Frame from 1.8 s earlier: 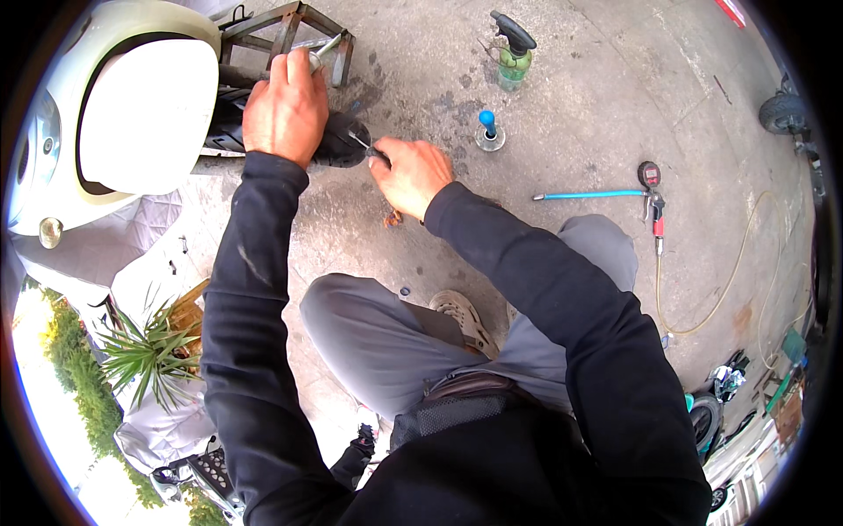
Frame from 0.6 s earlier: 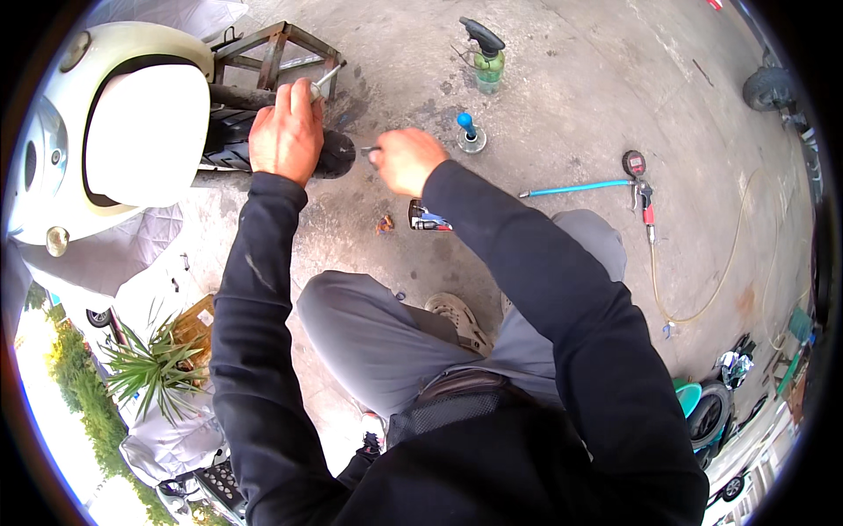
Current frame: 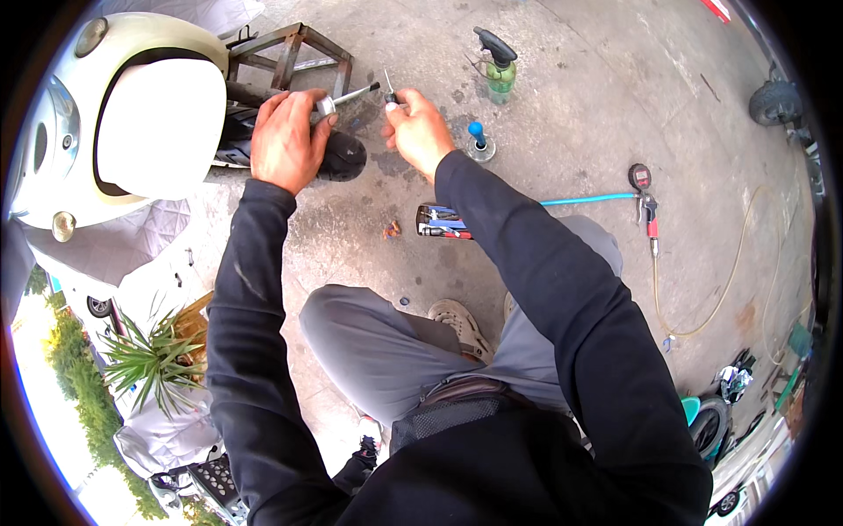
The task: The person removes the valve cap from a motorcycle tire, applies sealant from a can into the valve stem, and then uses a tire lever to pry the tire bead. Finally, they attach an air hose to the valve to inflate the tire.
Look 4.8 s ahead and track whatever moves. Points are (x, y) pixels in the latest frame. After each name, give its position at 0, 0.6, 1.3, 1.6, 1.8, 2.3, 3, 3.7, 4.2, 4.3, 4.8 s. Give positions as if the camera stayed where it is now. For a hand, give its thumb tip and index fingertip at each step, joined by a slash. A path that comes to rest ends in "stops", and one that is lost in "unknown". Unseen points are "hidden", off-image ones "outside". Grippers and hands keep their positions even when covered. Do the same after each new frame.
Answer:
black-handled tire reamer: (391, 95) (387, 96) (365, 159) (366, 159) (365, 160) (362, 157) (358, 153) (390, 162) (351, 170) stops
white can cap with brush: (327, 105) (332, 106) (309, 95) (309, 95) (311, 96) (312, 97) (329, 105) (330, 97) stops
left hand: (327, 118)/(323, 94) (318, 121)/(329, 95) (306, 110)/(304, 84) (306, 111)/(304, 85) (308, 111)/(306, 85) (306, 113)/(307, 86) (319, 122)/(323, 96) (320, 113)/(325, 87) stops
right hand: (387, 107)/(389, 107) (389, 107)/(391, 108) (376, 167)/(374, 177) (374, 165)/(371, 175) (371, 166)/(372, 170) (367, 160)/(371, 168) (353, 157)/(367, 167) (389, 174)/(398, 170) (348, 185)/(350, 178) (354, 186)/(356, 179) (356, 186)/(361, 174)

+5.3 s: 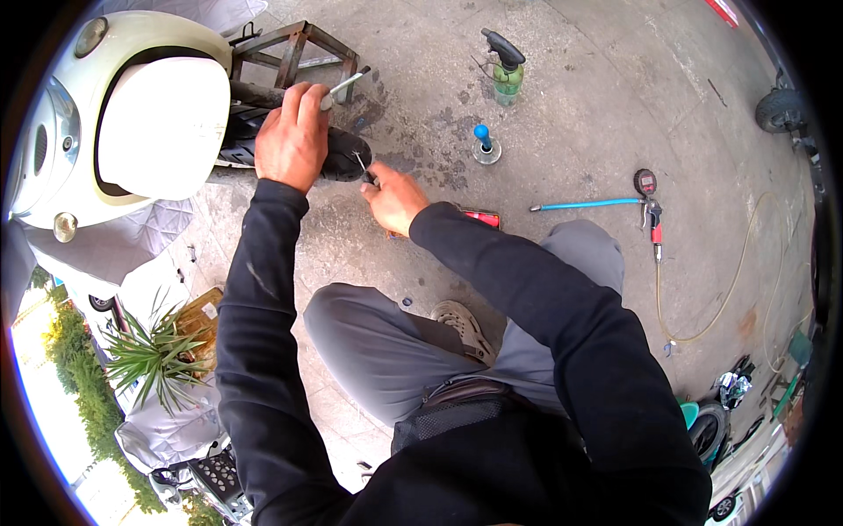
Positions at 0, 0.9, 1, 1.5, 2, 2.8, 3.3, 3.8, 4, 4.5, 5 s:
white can cap with brush: (328, 99) (344, 108) (336, 108) (328, 105) (321, 138) (306, 127) (292, 99) (299, 100) (299, 102) (318, 120) (315, 118)
blue-handled plug insertion tool: (482, 135) (482, 135) (482, 135) (482, 135) (501, 136) (530, 138) (446, 146) (418, 163) (417, 165) (396, 173) (414, 187)
pale green tire plug strip: hidden hidden hidden hidden hidden (492, 138) (376, 130) (355, 152) (353, 152) (364, 158) (362, 158)
left hand: (321, 114)/(321, 88) (331, 122)/(335, 96) (326, 124)/(329, 98) (322, 119)/(320, 93) (327, 144)/(308, 127) (319, 132)/(297, 120) (301, 108)/(286, 88) (305, 109)/(293, 89) (306, 110)/(297, 87) (324, 126)/(313, 102) (319, 124)/(309, 98)
right hand: (364, 188)/(371, 179) (366, 167)/(374, 166) (381, 172)/(390, 173) (466, 189)/(471, 181) (491, 134)/(486, 127) (533, 134)/(547, 130) (458, 141)/(439, 132) (430, 162)/(413, 151) (424, 166)/(407, 147) (413, 186)/(398, 174) (406, 182)/(395, 169)

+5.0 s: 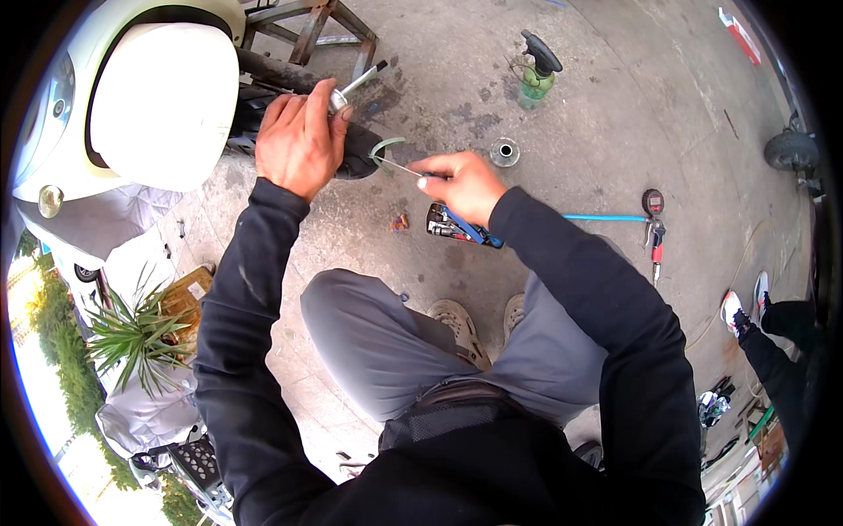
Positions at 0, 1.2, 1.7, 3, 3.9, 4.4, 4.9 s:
blue-handled plug insertion tool: (432, 184) (423, 177) (390, 164) (381, 157) (408, 184) (421, 197) (427, 199)
pale green tire plug strip: (381, 147) (381, 159) (378, 157) (373, 159) (398, 148) stops
right hand: (424, 178)/(412, 163) (418, 186)/(408, 161) (416, 189)/(394, 162) (398, 183)/(395, 146) (420, 200)/(421, 176) (422, 187)/(409, 199) (426, 189)/(413, 201)

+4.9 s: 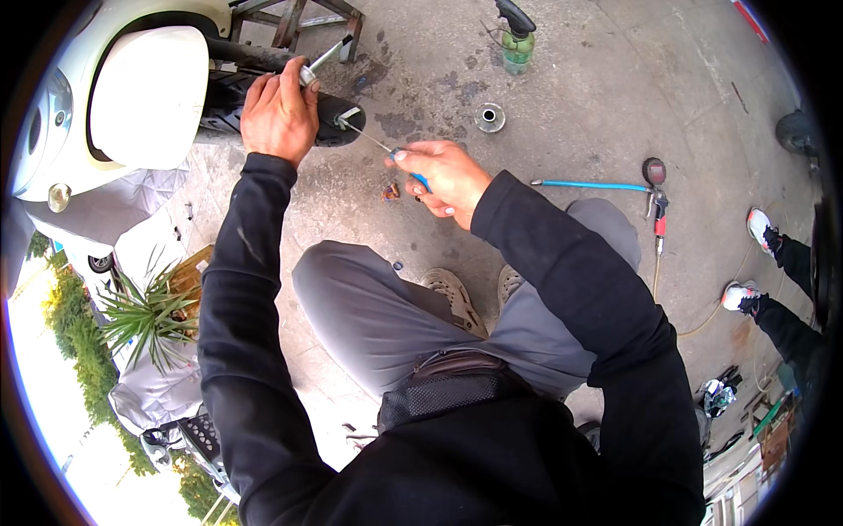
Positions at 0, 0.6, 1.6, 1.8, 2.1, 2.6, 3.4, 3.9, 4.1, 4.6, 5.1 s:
white can cap with brush: (313, 75) (319, 75) (369, 107) (376, 103) (392, 92) (423, 84) (448, 79) (437, 90) (436, 95) (400, 106) (386, 104)
metal rubber cement can: (490, 117) (490, 117) (414, 98) (407, 102) (413, 110) (450, 107) (454, 108) (448, 109) (451, 110) (433, 111) (415, 109)
blue-handled plug insertion tool: (404, 166) (389, 135) stops
right hand: (395, 155)/(387, 167) (476, 129)/(491, 96) (436, 120)/(414, 64) (431, 125)/(406, 70) (433, 123)/(416, 73) (443, 123)/(449, 76) (465, 121)/(440, 71) (461, 121)/(432, 76) (464, 121)/(433, 78) (437, 135)/(429, 81) (425, 130)/(405, 76)

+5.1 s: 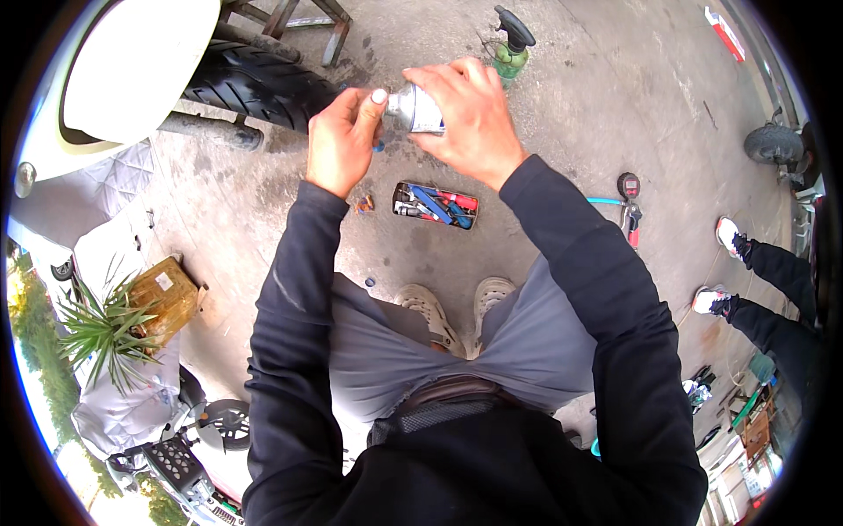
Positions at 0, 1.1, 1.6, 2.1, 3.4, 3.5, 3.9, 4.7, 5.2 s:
white can cap with brush: (387, 103) (438, 137) (484, 139) (522, 142) stops
metal rubber cement can: (420, 109) (468, 152) (494, 149) (514, 147) stops
left hand: (383, 95)/(382, 111) (445, 142)/(445, 126) (362, 127)/(350, 152) (372, 137)/(363, 140) unknown
right hand: (421, 135)/(410, 75) (462, 161)/(442, 133) (487, 136)/(503, 126) (444, 224)/(446, 207) unknown

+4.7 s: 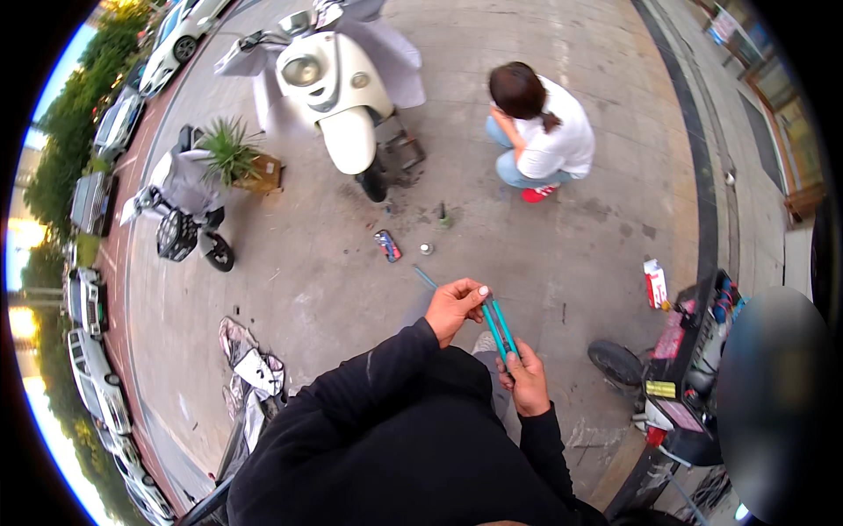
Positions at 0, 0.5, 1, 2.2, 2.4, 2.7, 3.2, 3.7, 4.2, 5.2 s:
teal utility knife: (498, 329) (332, 244) (358, 244) (367, 203) stops
left hand: (484, 290)/(489, 294) (341, 229)/(339, 236) (355, 206)/(350, 212) (369, 184)/(385, 181) stops
right hand: (510, 352)/(506, 338) (339, 263)/(340, 270) (360, 255)/(357, 261) (364, 202)/(369, 206) stops

